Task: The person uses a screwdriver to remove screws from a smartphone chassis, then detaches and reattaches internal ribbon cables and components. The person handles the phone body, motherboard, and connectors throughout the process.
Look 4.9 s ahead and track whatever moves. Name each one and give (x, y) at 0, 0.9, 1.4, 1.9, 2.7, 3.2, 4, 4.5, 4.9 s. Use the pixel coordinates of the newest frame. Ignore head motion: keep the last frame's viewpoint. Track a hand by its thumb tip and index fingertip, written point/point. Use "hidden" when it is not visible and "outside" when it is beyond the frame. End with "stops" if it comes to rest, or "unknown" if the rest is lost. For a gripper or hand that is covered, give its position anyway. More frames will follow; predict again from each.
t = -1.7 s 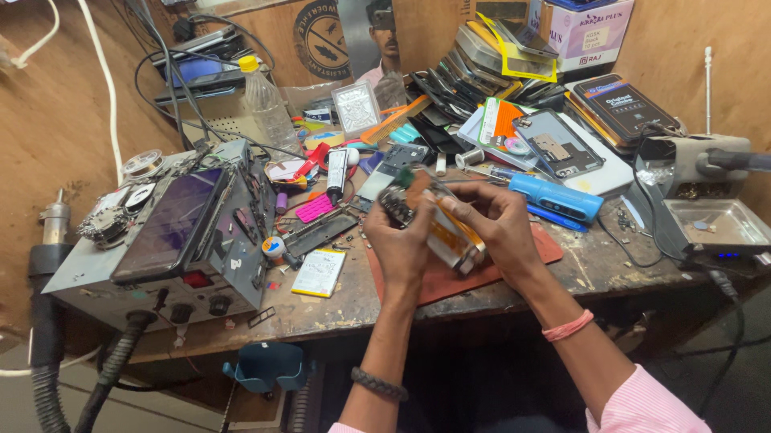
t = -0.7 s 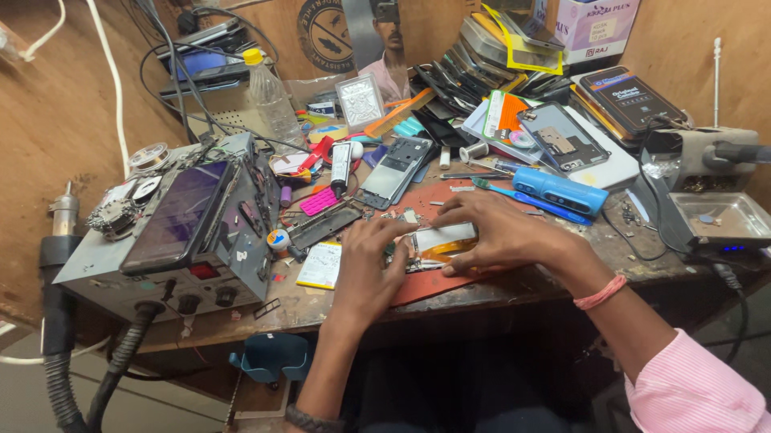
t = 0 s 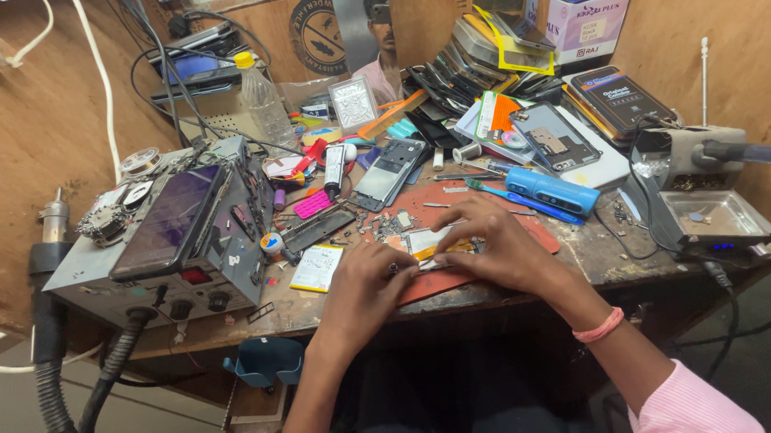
opened smartphone chassis with orange ribbon cables: (426, 247) (424, 250) (424, 249) (423, 251) (423, 250) (423, 252) (434, 248) (441, 241) (439, 241)
left hand: (415, 271)/(410, 264) (396, 244)/(395, 236) (397, 246)/(398, 236) (398, 248)/(399, 238) (396, 252)/(404, 238) (398, 249)/(406, 241) (412, 249)/(420, 232) (457, 239)/(458, 226) (455, 236)/(458, 224)
right hand: (444, 263)/(441, 252) (433, 238)/(427, 227) (432, 237)/(425, 225) (431, 237)/(424, 228) (429, 237)/(424, 228) (429, 239)/(424, 230) (478, 248)/(476, 219) (482, 264)/(474, 221) (481, 262)/(475, 227)

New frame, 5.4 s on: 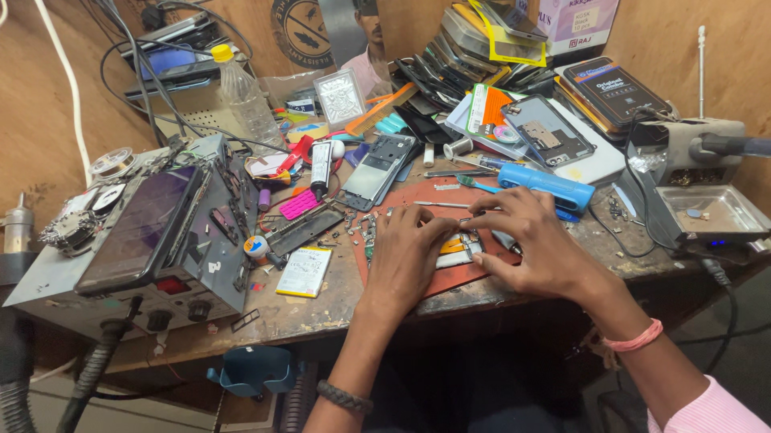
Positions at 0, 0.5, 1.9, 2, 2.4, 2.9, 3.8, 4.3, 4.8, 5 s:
left hand: (449, 233)/(452, 225) (444, 233)/(449, 223) (446, 234)/(449, 226) (447, 234)/(450, 227) (446, 235)/(449, 227) (447, 235)/(449, 226) (447, 234)/(454, 207) stops
right hand: (482, 263)/(467, 229) (487, 254)/(466, 233) (487, 244)/(465, 227) (487, 243)/(466, 227) (488, 242)/(465, 226) (476, 244)/(462, 222) (489, 242)/(467, 229) stops

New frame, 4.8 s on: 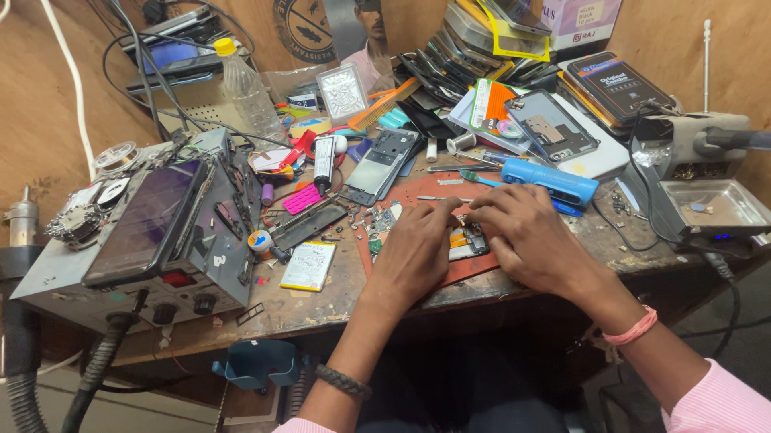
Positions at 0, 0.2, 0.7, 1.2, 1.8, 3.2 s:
left hand: (442, 229)/(455, 202) (438, 233)/(457, 199) (439, 229)/(459, 197) (445, 224)/(438, 227) (448, 227)/(437, 226) (457, 222)/(449, 214)
right hand: (491, 237)/(472, 219) (489, 235)/(470, 212) (481, 240)/(466, 216) (482, 243)/(471, 234) (473, 242)/(469, 231) (472, 216)/(466, 202)

